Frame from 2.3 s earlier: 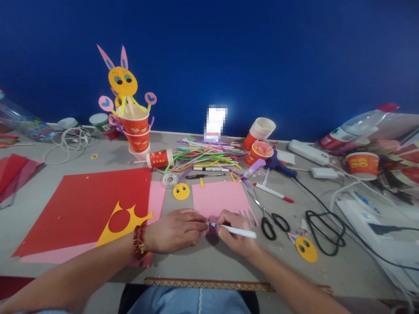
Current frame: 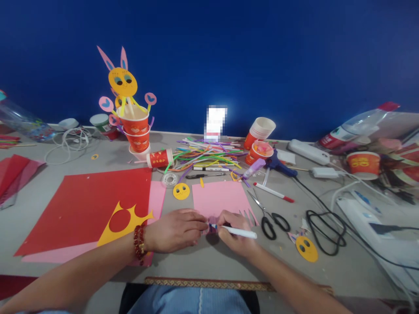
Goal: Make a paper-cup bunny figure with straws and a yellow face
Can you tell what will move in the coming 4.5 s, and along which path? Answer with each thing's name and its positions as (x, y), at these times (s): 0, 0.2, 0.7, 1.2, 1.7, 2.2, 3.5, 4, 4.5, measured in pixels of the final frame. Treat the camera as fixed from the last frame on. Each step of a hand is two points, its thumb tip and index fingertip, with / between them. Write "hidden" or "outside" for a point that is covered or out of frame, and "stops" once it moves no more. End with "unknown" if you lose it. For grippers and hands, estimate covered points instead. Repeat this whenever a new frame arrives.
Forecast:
white marker with blue tip: (237, 231) (236, 232) (237, 232) (237, 233) (237, 233) (245, 226) (243, 231) stops
right hand: (221, 226)/(221, 232) (221, 229)/(222, 235) (222, 229)/(224, 235) (222, 230)/(224, 237) (222, 231)/(225, 237) (227, 219)/(228, 226) (226, 225)/(227, 231) stops

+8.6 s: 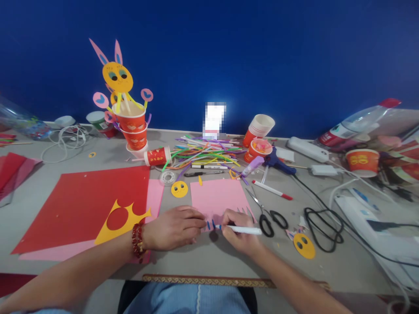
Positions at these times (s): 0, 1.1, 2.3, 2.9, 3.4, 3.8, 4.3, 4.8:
white marker with blue tip: (241, 229) (242, 229) (244, 248) (236, 282) (216, 268) (217, 268) (212, 183) (212, 169)
left hand: (198, 242)/(202, 236) (198, 241)/(201, 236) (203, 243)/(211, 237) (213, 283)/(213, 264) (207, 280)/(198, 258) (207, 264)/(203, 256) (197, 174)/(194, 182) (202, 169)/(202, 170)
right hand: (225, 225)/(228, 232) (226, 225)/(230, 232) (223, 240)/(224, 245) (217, 280)/(216, 275) (218, 265)/(219, 266) (206, 263)/(216, 271) (258, 217)/(253, 209) (273, 222)/(276, 224)

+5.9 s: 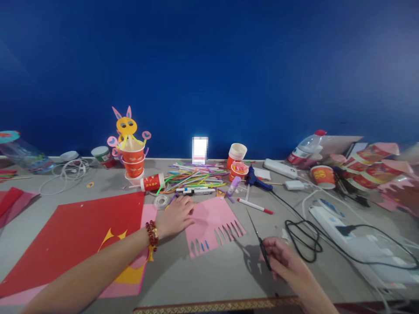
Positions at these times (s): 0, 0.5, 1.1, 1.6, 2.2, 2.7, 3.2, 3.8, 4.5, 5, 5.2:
black-handled scissors: (262, 245) (256, 240) (243, 245) (249, 247) (268, 230) (264, 220) (218, 271) (218, 262) stops
pink paper sheet with notched edge: (211, 223) (211, 225) (215, 237) (217, 234) (218, 234) (208, 210) (203, 199) (203, 205) stops
left hand: (195, 220)/(192, 214) (195, 220)/(195, 208) (197, 210)/(197, 208) (198, 225)/(196, 225) (192, 219)/(189, 194) (198, 224)/(199, 246) (189, 217)/(194, 224) (193, 223)/(202, 229) stops
right hand: (264, 254)/(263, 249) (252, 247)/(252, 246) (242, 251)/(244, 250) (244, 254)/(244, 251) (244, 228)/(252, 222) (241, 220)/(246, 219) (219, 290)/(216, 292) (217, 275)/(216, 280) (216, 275)/(218, 279) stops

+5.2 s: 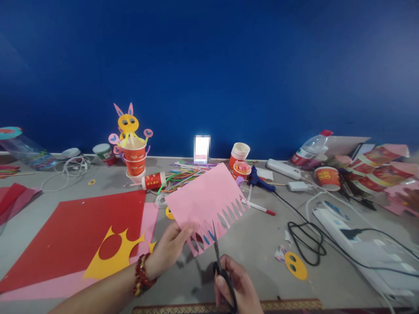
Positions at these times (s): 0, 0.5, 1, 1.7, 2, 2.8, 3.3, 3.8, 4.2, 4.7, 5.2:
black-handled scissors: (219, 263) (219, 263) (220, 264) (221, 265) (221, 265) (222, 267) (223, 270) (223, 270) (223, 270) (224, 271) (222, 275)
pink paper sheet with notched edge: (206, 205) (208, 205) (209, 206) (211, 208) (212, 209) (214, 210) (216, 213) (217, 215) (218, 216) (216, 215) (213, 209)
left hand: (197, 222)/(205, 229) (197, 222)/(204, 229) (197, 221)/(205, 231) (198, 222)/(204, 235) (197, 223)/(200, 238) (196, 224)/(202, 236) (196, 226)/(194, 241) unknown
right hand: (217, 273)/(222, 281) (219, 276)/(224, 283) (220, 277)/(226, 284) (220, 280)/(228, 285) (221, 282)/(229, 286) (220, 283)/(232, 288) (214, 289)/(235, 290) (216, 289)/(234, 290) (218, 286)/(235, 290) (214, 284)/(235, 289) (228, 301)/(230, 297)

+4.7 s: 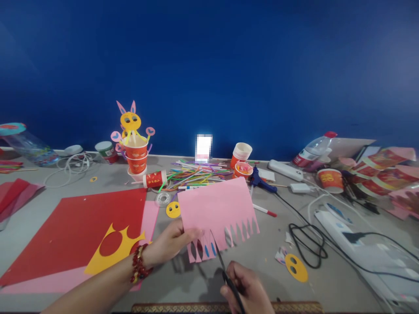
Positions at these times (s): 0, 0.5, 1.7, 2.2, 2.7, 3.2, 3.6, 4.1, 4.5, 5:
pink paper sheet with notched edge: (217, 215) (214, 209) (213, 212) (213, 211) (213, 210) (212, 210) (214, 210) (213, 209) (211, 208) (209, 208)
left hand: (201, 229)/(199, 244) (203, 227)/(200, 241) (202, 227)/(201, 244) (201, 226)/(202, 243) (201, 227)/(202, 242) (201, 227)/(203, 244) (200, 231)/(200, 246) (200, 231)/(202, 249) (201, 231)/(203, 249) (202, 233)/(207, 250)
right hand: (214, 284)/(235, 289) (229, 302)/(230, 298) (221, 295)/(229, 295) (221, 293)/(229, 294) (219, 293)/(229, 294) (221, 292)/(229, 294) (224, 301)/(223, 301) (223, 298)/(224, 298) (223, 297)/(225, 296) (221, 295)/(220, 295)

